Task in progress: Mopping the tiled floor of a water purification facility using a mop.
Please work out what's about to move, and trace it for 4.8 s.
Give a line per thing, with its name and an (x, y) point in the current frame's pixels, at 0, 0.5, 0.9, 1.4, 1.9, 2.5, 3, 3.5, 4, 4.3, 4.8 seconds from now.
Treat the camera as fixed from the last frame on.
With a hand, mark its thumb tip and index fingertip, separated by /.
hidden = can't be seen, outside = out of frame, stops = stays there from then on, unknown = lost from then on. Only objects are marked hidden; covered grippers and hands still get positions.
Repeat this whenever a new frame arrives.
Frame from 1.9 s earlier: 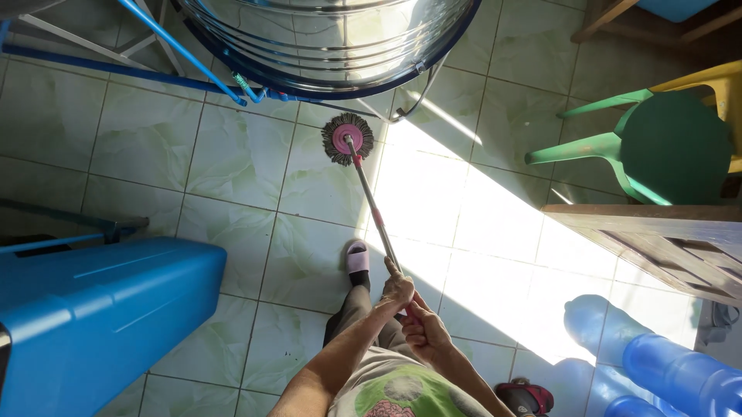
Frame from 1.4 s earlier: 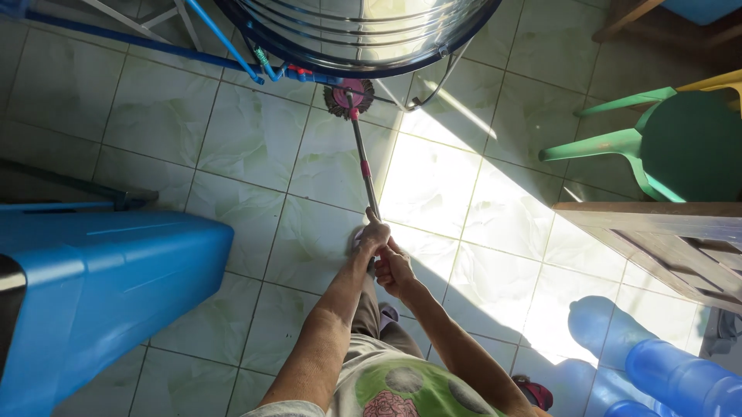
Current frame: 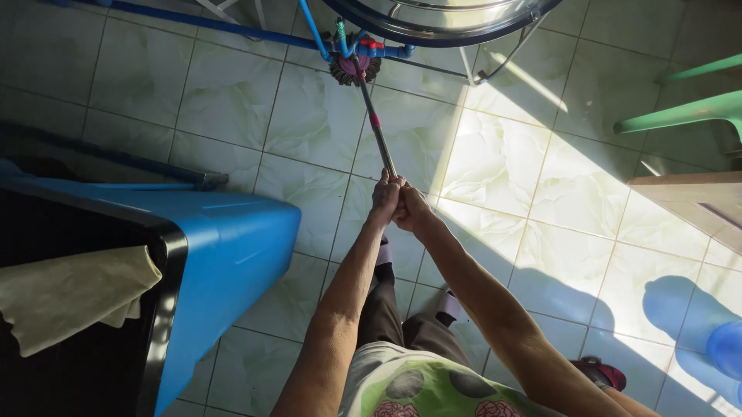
pink spin mop with metal handle: (374, 120) (398, 182) (388, 150) (416, 198) (358, 176) (341, 197) (421, 259) (364, 303) (382, 315) (384, 246) (391, 296)
left hand: (402, 178)/(384, 167) (437, 256)/(429, 244) (430, 202)/(421, 200) (493, 235)/(455, 226) (413, 204)/(384, 201) (393, 216)/(367, 217) (483, 294)/(446, 283) (394, 364)/(388, 354) outside/(377, 374) (400, 321)/(376, 289) (380, 394)/(368, 356)
right hand: (397, 186)/(399, 185) (437, 259)/(429, 246) (432, 211)/(425, 204) (500, 245)/(489, 243) (420, 218)/(411, 214) (404, 234)/(392, 226) (497, 323)/(486, 306) (398, 331)/(397, 327) (382, 340)/(384, 346) (383, 276)/(388, 270) (373, 327)/(373, 333)

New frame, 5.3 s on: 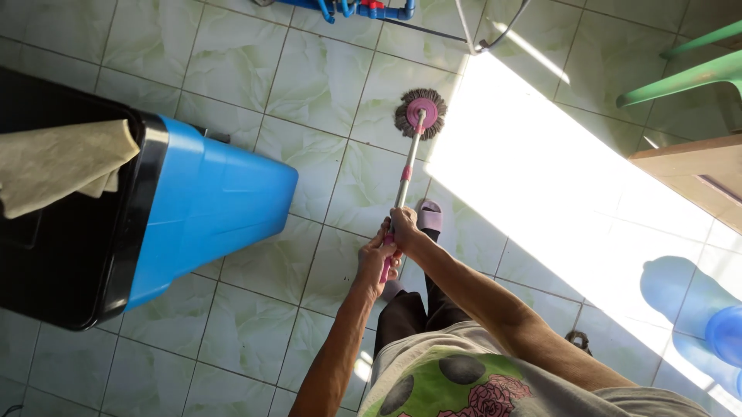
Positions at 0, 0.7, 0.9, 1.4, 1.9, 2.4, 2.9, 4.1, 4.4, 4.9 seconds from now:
pink spin mop with metal handle: (407, 173) (426, 118) (421, 153) (438, 182) (478, 122) (438, 197) (469, 166) (612, 22) outside (712, 1)
left hand: (396, 245)/(389, 219) (418, 182)/(416, 168) (405, 223)/(404, 206) (416, 248)/(414, 230) (470, 178)/(467, 171) (403, 254)/(405, 245) (444, 221)/(444, 215) (598, 96)/(593, 97) (606, 44)/(597, 44) (707, 76)/(697, 77)
right hand: (389, 210)/(393, 213) (411, 168)/(412, 170) (400, 200)/(402, 205) (414, 226)/(414, 229) (462, 162)/(459, 169) (407, 236)/(403, 240) (438, 197)/(435, 208) (610, 98)/(607, 96) (648, 19)/(640, 25) (741, 70)/(737, 65)

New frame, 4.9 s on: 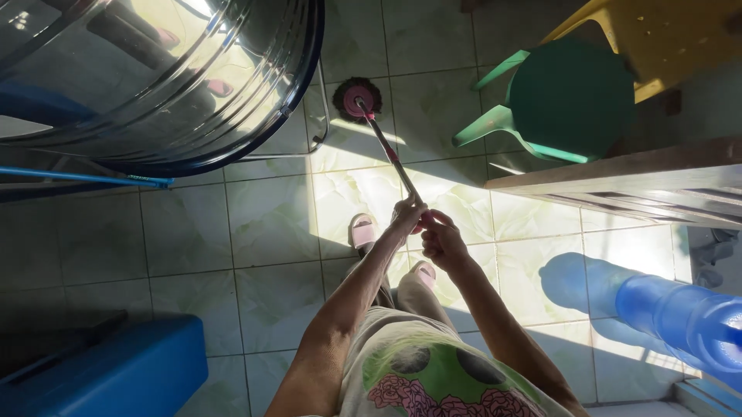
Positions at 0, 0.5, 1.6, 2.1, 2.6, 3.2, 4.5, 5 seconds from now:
pink spin mop with metal handle: (392, 155) (431, 163) outside outside outside outside outside outside
left hand: (426, 204)/(425, 200) (454, 210)/(446, 203) (436, 33)/(423, 30) outside outside outside/(420, 3) outside outside
right hand: (426, 218)/(425, 211) (448, 227)/(446, 218) (431, 35)/(431, 30) outside outside (439, 5)/(442, 2) outside outside

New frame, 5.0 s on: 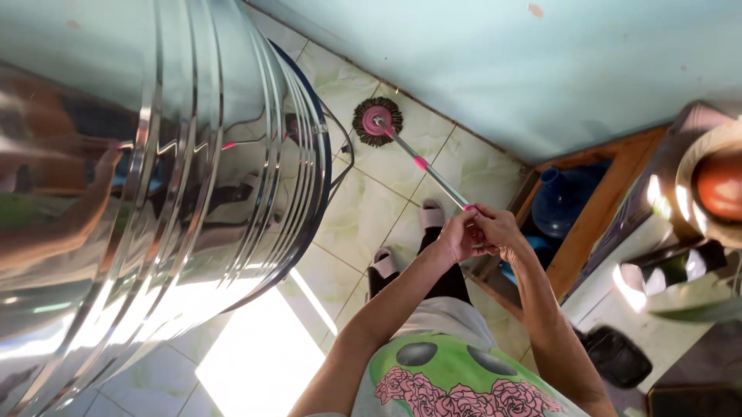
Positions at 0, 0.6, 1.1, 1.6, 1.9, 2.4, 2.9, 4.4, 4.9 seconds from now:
pink spin mop with metal handle: (421, 163) (341, 70) (414, 163) (396, 196) (388, 230) (374, 308) (362, 325) (394, 272) (425, 289)
left hand: (476, 210)/(488, 216) (385, 139)/(388, 137) (468, 206)/(475, 217) (420, 236)/(429, 241) (395, 290)/(399, 297) (389, 396)/(394, 396) outside/(395, 416) (437, 316)/(429, 308) (489, 340)/(486, 340)
right hand: (476, 211)/(471, 204) (375, 102)/(377, 111) (462, 213)/(454, 211) (424, 245)/(425, 255) (409, 280)/(411, 272) (384, 353)/(390, 350) (384, 372)/(391, 359) (454, 345)/(451, 327) (498, 367)/(490, 351)

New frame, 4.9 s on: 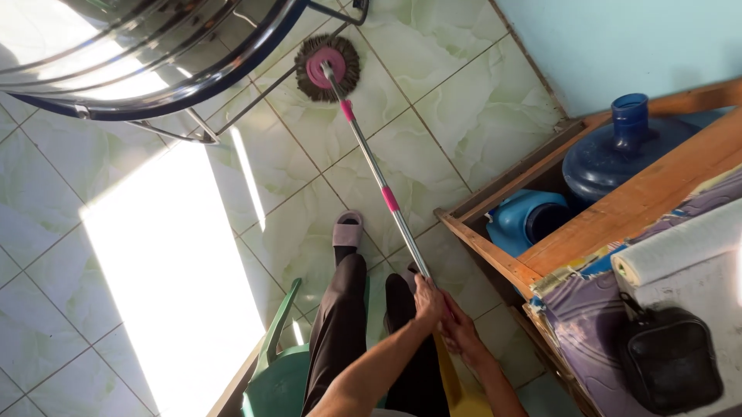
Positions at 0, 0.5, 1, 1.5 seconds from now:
pink spin mop with metal handle: (390, 199) (373, 160) (395, 230) (369, 188)
left hand: (438, 285)/(435, 285) (414, 239)/(409, 241) (438, 312)/(436, 319) (414, 260)/(410, 267)
right hand: (442, 311)/(439, 291) (422, 265)/(422, 245) (455, 362)/(454, 339) (415, 318)/(422, 287)

